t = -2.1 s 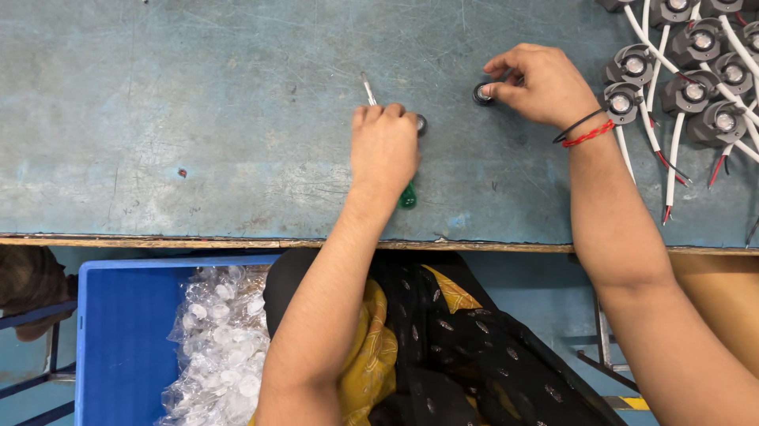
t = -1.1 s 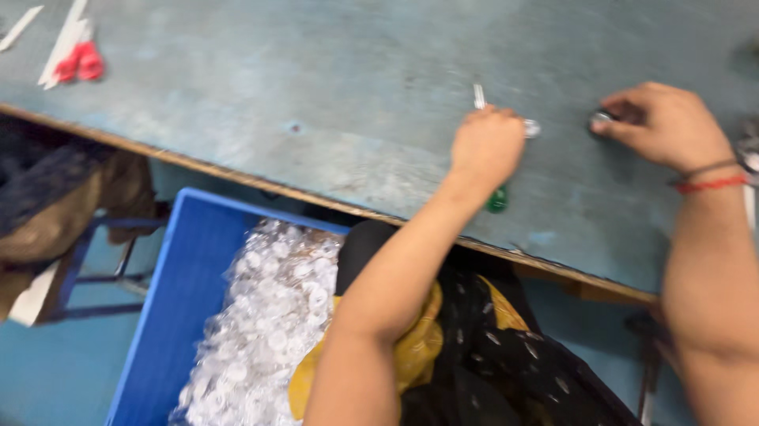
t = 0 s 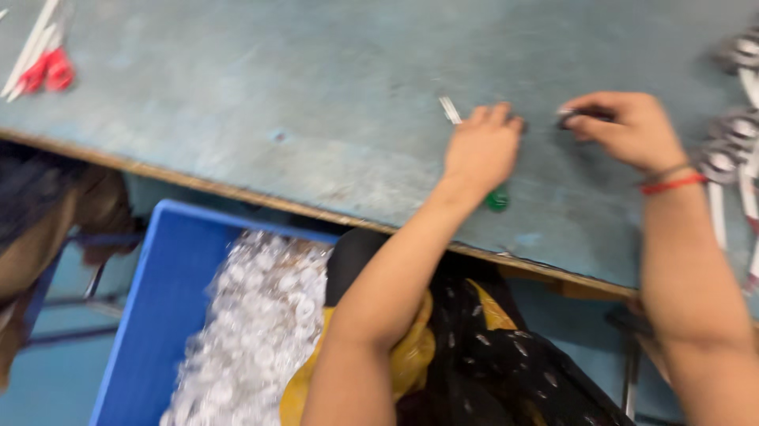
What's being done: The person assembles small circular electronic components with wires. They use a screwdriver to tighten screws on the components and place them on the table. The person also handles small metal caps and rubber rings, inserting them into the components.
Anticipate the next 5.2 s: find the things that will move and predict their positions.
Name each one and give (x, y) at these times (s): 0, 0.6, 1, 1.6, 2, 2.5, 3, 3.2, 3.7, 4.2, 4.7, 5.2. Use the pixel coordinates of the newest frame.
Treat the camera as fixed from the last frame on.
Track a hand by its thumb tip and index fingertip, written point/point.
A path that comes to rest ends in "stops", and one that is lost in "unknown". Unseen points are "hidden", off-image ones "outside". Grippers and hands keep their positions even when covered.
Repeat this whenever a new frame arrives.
black-rimmed round lens cap: (569, 118) (529, 123) (522, 122) (522, 124) (514, 122) (514, 119) (512, 123) (517, 127) (511, 128) (513, 127) (516, 128) (504, 131)
left hand: (510, 141)/(514, 124) (525, 134)/(526, 111) (515, 121)/(519, 106) (518, 127)/(517, 120) (509, 121)/(508, 108) (506, 125)/(509, 109) (510, 133)/(510, 110) (509, 130)/(511, 115) (512, 138)/(511, 118) (510, 134)/(512, 117) (510, 134)/(514, 117) (506, 140)/(502, 119)
right hand: (576, 122)/(567, 110) (536, 130)/(531, 115) (537, 130)/(523, 117) (533, 130)/(520, 124) (523, 135)/(522, 123) (520, 134)/(523, 114) (515, 136)/(513, 134) (524, 140)/(525, 124) (520, 129)/(512, 141) (523, 138)/(524, 126) (529, 137)/(530, 123) (517, 134)/(506, 135)

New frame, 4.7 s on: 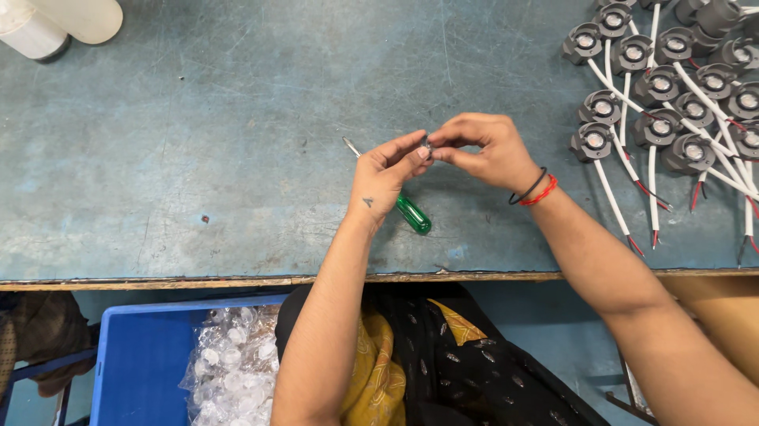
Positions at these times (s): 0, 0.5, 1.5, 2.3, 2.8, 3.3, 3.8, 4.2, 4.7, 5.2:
black-rimmed round lens cap: (426, 146) (419, 149) (426, 146) (427, 139) (481, 105) (504, 95) (505, 92) (499, 98) (491, 100) (480, 107)
left hand: (422, 152)/(424, 135) (421, 158)/(415, 139) (429, 156)/(424, 128) (430, 154)/(427, 123) (412, 142)/(399, 118) (406, 139)/(393, 119) (410, 140)/(399, 123) (410, 141)/(400, 126) stops
right hand: (438, 151)/(435, 138) (431, 149)/(423, 152) (439, 140)/(430, 150) (445, 129)/(430, 136) (480, 103)/(481, 104) (507, 92)/(510, 87) (506, 92)/(516, 86) (501, 97)/(510, 90) (494, 102)/(496, 94) (480, 113)/(483, 108)

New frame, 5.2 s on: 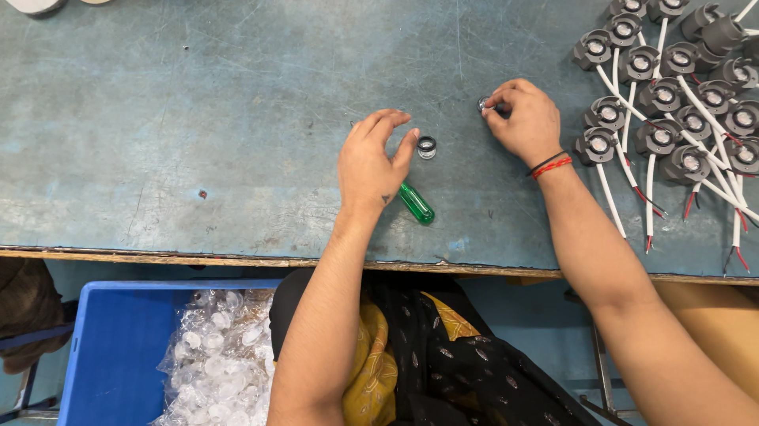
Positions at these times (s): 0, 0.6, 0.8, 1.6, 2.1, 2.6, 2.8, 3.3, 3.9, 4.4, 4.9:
black-rimmed round lens cap: (426, 147) (426, 147) (426, 147) (426, 147) (433, 138) (447, 138) (450, 135) (453, 135) (457, 123) (468, 115) (468, 115)
gray round light housing with white cable: (596, 144) (596, 144) (596, 144) (596, 144) (596, 144) (596, 144) (596, 144) (596, 144) (596, 144) (596, 144) (541, 164)
left hand: (416, 132)/(406, 119) (417, 132)/(407, 117) (417, 133)/(407, 118) (414, 133)/(405, 117) (414, 135)/(404, 121) (411, 136)/(402, 121) (413, 135)/(403, 120) (412, 133)/(403, 118) (412, 137)/(402, 121) (411, 144)/(402, 129) (429, 180)/(425, 158)
right hand: (486, 112)/(490, 107) (496, 104)/(495, 89) (509, 106)/(496, 97) (427, 164)/(425, 135) (433, 145)/(431, 131) (448, 134)/(445, 126) (456, 126)/(454, 120) (471, 137)/(457, 131) (473, 138)/(459, 125) (523, 130)/(525, 115) (532, 187)/(536, 169)

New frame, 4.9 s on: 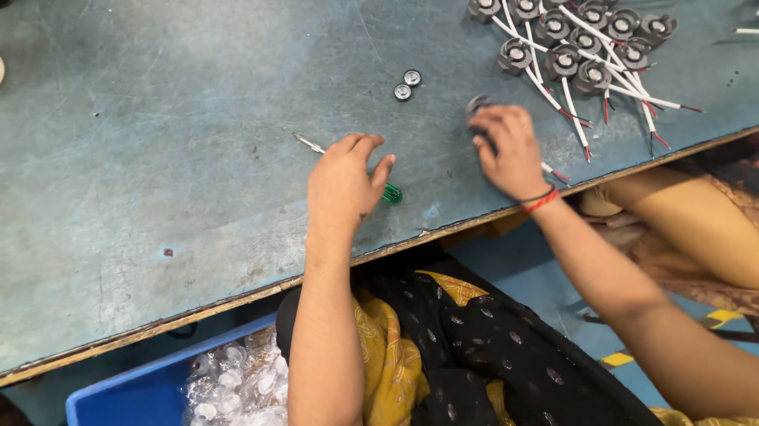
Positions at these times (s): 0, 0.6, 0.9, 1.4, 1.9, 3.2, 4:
gray round light housing with white cable: (482, 114) (446, 142) (441, 127) (354, 124) (220, 152) (251, 142) (275, 139)
left hand: (390, 159)/(379, 141) (388, 163)/(375, 144) (404, 145)/(383, 135) (367, 110)/(359, 104) (178, 155)/(218, 135) (213, 136)/(260, 121) (244, 123)/(271, 133)
right hand: (481, 138)/(479, 121) (462, 158)/(468, 146) (459, 143)/(457, 144) (407, 172)/(396, 182) (371, 171)/(372, 146) (346, 170)/(344, 164) (346, 171)/(349, 161)

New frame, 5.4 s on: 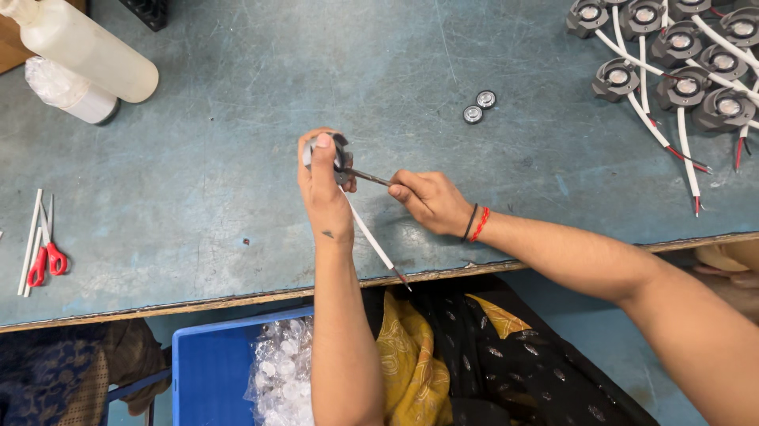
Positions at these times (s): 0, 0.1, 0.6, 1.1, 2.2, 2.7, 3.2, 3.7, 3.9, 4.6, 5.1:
green-handled screwdriver: (389, 183) (391, 186) (394, 189) (384, 191) (415, 156) (415, 146) (409, 155) (428, 135) (439, 121) (381, 158) (377, 151)
gray round light housing with white cable: (331, 159) (337, 159) (359, 150) (341, 150) (324, 166) (334, 168) (333, 169) (333, 172) (335, 171) (540, 123) (577, 100)
left hand: (322, 138)/(337, 135) (327, 143)/(340, 137) (361, 142)/(363, 133) (350, 137)/(351, 131) (290, 159)/(324, 153) (297, 163)/(336, 148) (296, 163)/(335, 150) (300, 162)/(330, 155) (319, 158)/(328, 151) (536, 119)/(530, 117) (563, 109)/(551, 94)
right hand: (390, 190)/(395, 192) (391, 191)/(394, 191) (396, 196)/(396, 205) (390, 197)/(391, 208) (405, 168)/(404, 177) (402, 162)/(402, 167) (398, 170)/(398, 175) (415, 152)/(413, 157) (422, 136)/(421, 142) (373, 185)/(377, 172) (366, 174)/(372, 168)

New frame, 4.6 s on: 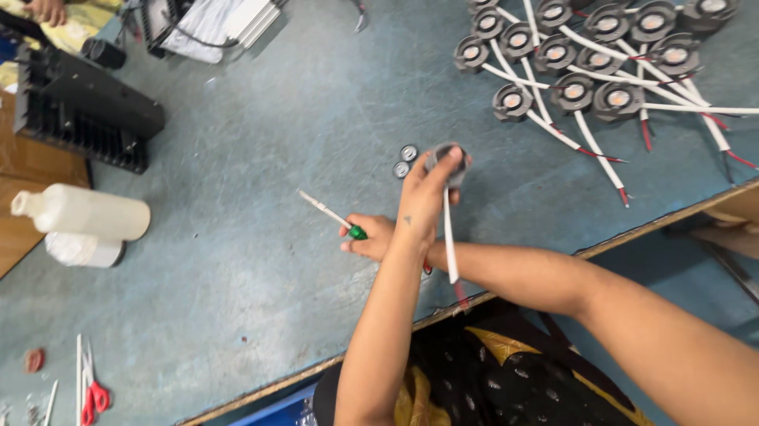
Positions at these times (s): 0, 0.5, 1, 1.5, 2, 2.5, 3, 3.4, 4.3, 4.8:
green-handled screwdriver: (343, 222) (337, 218) (332, 227) (331, 230) (333, 231) (331, 231) (331, 235) (325, 241) (346, 226) (351, 219)
gray round light housing with white cable: (447, 164) (492, 121) (499, 119) (540, 130) stops
gray round light housing with white cable: (471, 53) (471, 53) (471, 53) (471, 53) (471, 53) (461, 73) (449, 98) (380, 136) (285, 254) (275, 257)
left hand: (455, 154)/(457, 149) (491, 127)/(481, 115) (495, 109)/(486, 97) (485, 90)/(472, 53) (476, 106)/(459, 61) (471, 97)/(455, 77) (465, 103)/(436, 99) (367, 144)/(360, 125) (287, 245)/(276, 239) (286, 244)/(269, 236)
right hand: (343, 249)/(345, 235) (333, 242)/(339, 233) (329, 252)/(334, 240) (328, 256)/(332, 245) (331, 254)/(337, 242) (332, 255)/(337, 245) (333, 260)/(336, 244) (336, 265)/(336, 250) (351, 251)/(349, 235) (359, 245)/(358, 229)

